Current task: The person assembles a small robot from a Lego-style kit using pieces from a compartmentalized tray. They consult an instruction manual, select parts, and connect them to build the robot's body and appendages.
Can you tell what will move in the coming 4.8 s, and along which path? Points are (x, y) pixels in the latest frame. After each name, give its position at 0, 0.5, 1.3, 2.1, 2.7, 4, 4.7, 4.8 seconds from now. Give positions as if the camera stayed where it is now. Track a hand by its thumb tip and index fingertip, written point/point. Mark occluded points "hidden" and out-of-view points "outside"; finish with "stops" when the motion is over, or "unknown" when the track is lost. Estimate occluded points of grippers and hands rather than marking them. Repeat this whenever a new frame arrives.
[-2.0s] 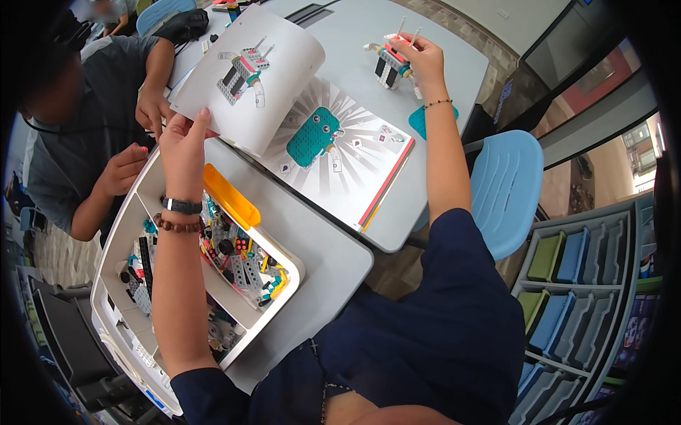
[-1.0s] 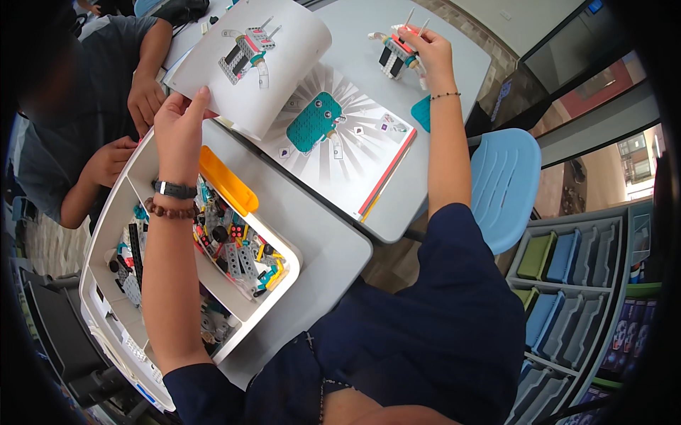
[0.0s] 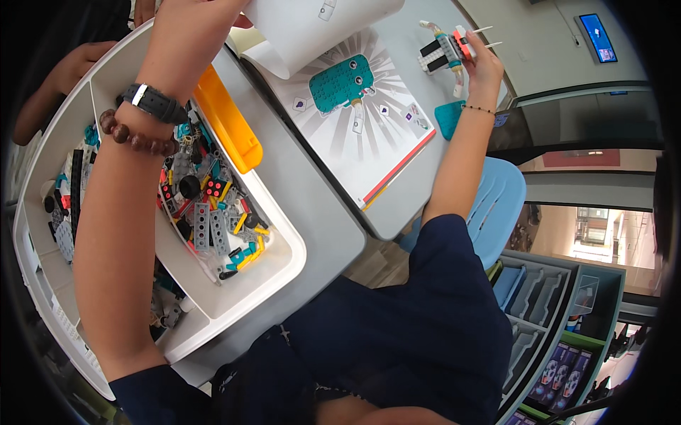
coral and white robot head with antennas: (463, 42) (460, 44) (457, 42) (459, 43) (458, 43) (456, 43) (498, 61) (506, 71)
instruction booklet: (325, 69) (322, 68) (322, 69) (327, 65) (327, 65) (328, 64) (308, 31) (308, 31)
left hand: outside outside outside outside outside outside (440, 74)/(423, 28) (442, 78)/(436, 26)
right hand: (468, 34)/(466, 36) (463, 33)/(466, 33) (460, 33)/(462, 30) (458, 33)/(460, 32) (459, 34)/(461, 32) (458, 33)/(458, 30) (510, 58)/(498, 55) (520, 69)/(509, 64)

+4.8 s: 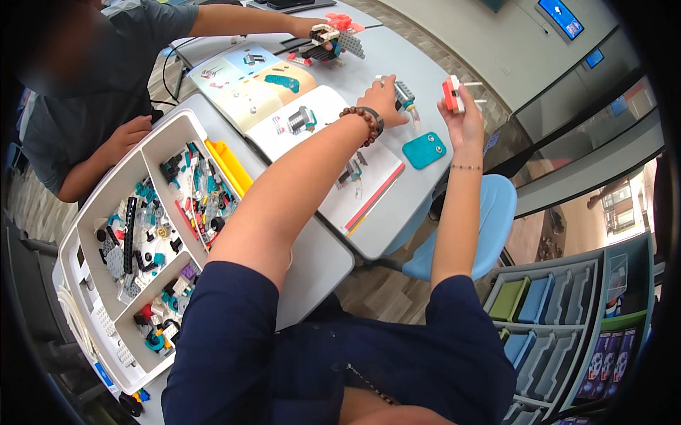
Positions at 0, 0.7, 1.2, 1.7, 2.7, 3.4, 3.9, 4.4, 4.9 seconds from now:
gray, black and teal brick robot body: (401, 96) (439, 91) (282, 343) outside outside (151, 379) (306, 258) (331, 340) (281, 304)
coral and white robot head with antennas: (452, 95) (485, 105) (404, 324) outside outside outside (318, 212) (361, 359) (292, 294)
left hand: (405, 120)/(391, 77) (426, 109)/(445, 64) (253, 283)/(292, 265) (202, 403)/outside (212, 402)/outside (205, 358)/(133, 324) (318, 240)/(306, 196) (363, 310)/(331, 243) (342, 277)/(294, 209)
right hand: (462, 87)/(454, 87) (498, 101)/(483, 93) (479, 273)/(398, 153) outside/(257, 351) outside/(246, 394) outside/(165, 247) (347, 255)/(396, 126) (308, 294)/(395, 292) (295, 273)/(453, 205)

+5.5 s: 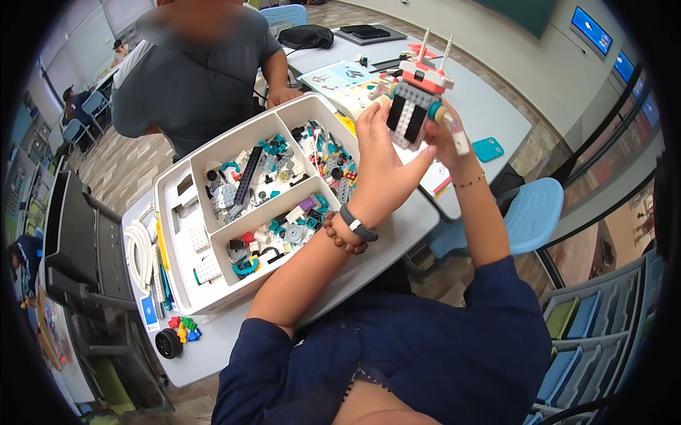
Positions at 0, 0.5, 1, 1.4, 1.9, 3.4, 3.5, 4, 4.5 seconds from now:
gray, black and teal brick robot body: (413, 113) (470, 104) (461, 111) stops
coral and white robot head with antennas: (426, 75) (476, 90) (469, 99) stops
instruction booklet: (356, 93) (356, 93) (356, 93) (356, 93) (356, 93) (393, 122) (393, 121) (398, 109) (399, 110)
left hand: (429, 149)/(389, 105) (393, 279)/(400, 260) (388, 274)/(394, 259) (382, 277)/(391, 258) (381, 278)/(392, 255) (334, 79)/(325, 88) (333, 82)/(322, 91) (338, 85)/(331, 86) (336, 83)/(329, 89)
right hand: (425, 124)/(418, 90) (472, 108)/(474, 96) (467, 119)/(467, 104) (488, 124)/(490, 113) (448, 161)/(471, 149) (378, 132)/(375, 118) (379, 132)/(376, 118) (376, 126)/(383, 104) (376, 129)/(379, 109)

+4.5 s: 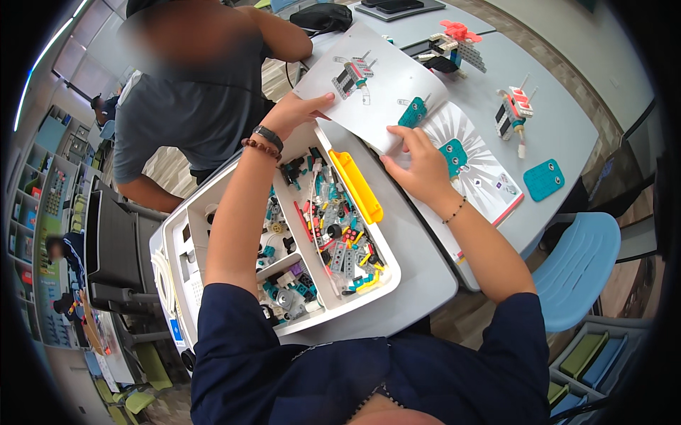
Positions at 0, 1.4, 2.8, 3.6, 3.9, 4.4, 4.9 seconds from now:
gray, black and teal brick robot body: (509, 119) (509, 119) (523, 134) (506, 122) (519, 123) (504, 134) (351, 260)
coral and white robot head with antennas: (519, 103) (519, 103) (547, 115) (521, 111) (531, 111) (522, 118) (386, 235)
left hand: (334, 95)/(331, 100) (331, 96)/(327, 98) (336, 89)/(335, 98) (324, 80)/(314, 87) (320, 80)/(303, 81) (389, 139)/(376, 105) (346, 303)/(361, 206)
right hand: (389, 160)/(393, 131) (515, 115)/(530, 108) (569, 118)/(541, 101) (529, 123)/(523, 100) (534, 122)/(533, 101) (520, 131)/(528, 109) (404, 251)/(406, 191)

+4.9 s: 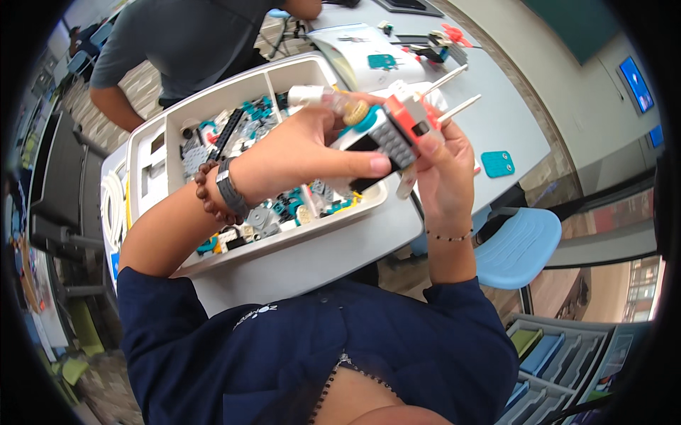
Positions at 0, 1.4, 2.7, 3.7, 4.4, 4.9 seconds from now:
gray, black and teal brick robot body: (372, 147) (272, 326) (288, 302) (287, 310) (279, 303) (296, 267)
coral and white robot head with antennas: (413, 123) (287, 288) (299, 290) (298, 301) (300, 289) (298, 222)
left hand: (387, 160)/(387, 107) (256, 337)/(288, 298) (305, 332)/(289, 283) (299, 322)/(266, 294) (301, 319)/(273, 289) (292, 250)/(291, 225)
right hand: (423, 139)/(421, 106) (303, 288)/(288, 283) (349, 316)/(284, 277) (311, 317)/(286, 271) (309, 315)/(286, 264) (343, 279)/(353, 183)

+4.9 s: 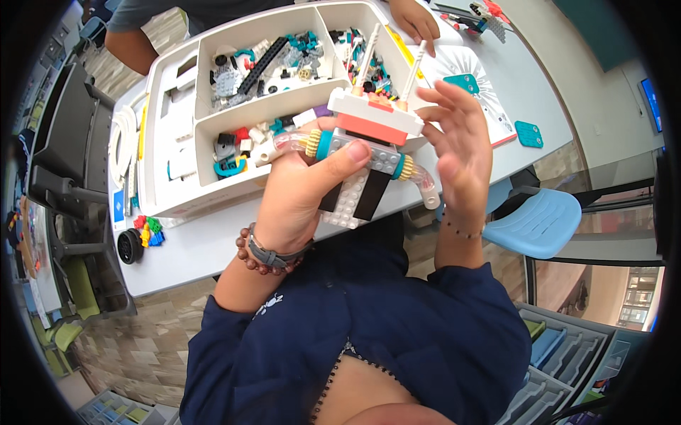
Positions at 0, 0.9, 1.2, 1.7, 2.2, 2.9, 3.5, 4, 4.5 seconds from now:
gray, black and teal brick robot body: (356, 178) (360, 162) (361, 155) (347, 160) (438, 149) (535, 85) (531, 92) stops
coral and white robot head with antennas: (373, 116) (374, 128) (371, 122) (352, 111) (473, 117) (553, 97) (549, 102) stops
instruction booklet: (452, 58) (452, 58) (452, 58) (452, 58) (452, 58) (452, 58) (421, 58) (423, 54) (462, 55)
left hand: (366, 143)/(360, 124) (377, 170)/(352, 128) (376, 163)/(353, 122) (349, 156)/(321, 118) (384, 166)/(381, 82) (431, 26)/(442, 24) (375, 15)/outside (380, 11)/outside (446, 62)/(438, 56)
right hand: (431, 177)/(432, 88) (367, 188)/(354, 153) (374, 184)/(367, 143) (391, 190)/(438, 100) (473, 143)/(468, 106) (549, 94)/(546, 93) (547, 98)/(543, 98) stops

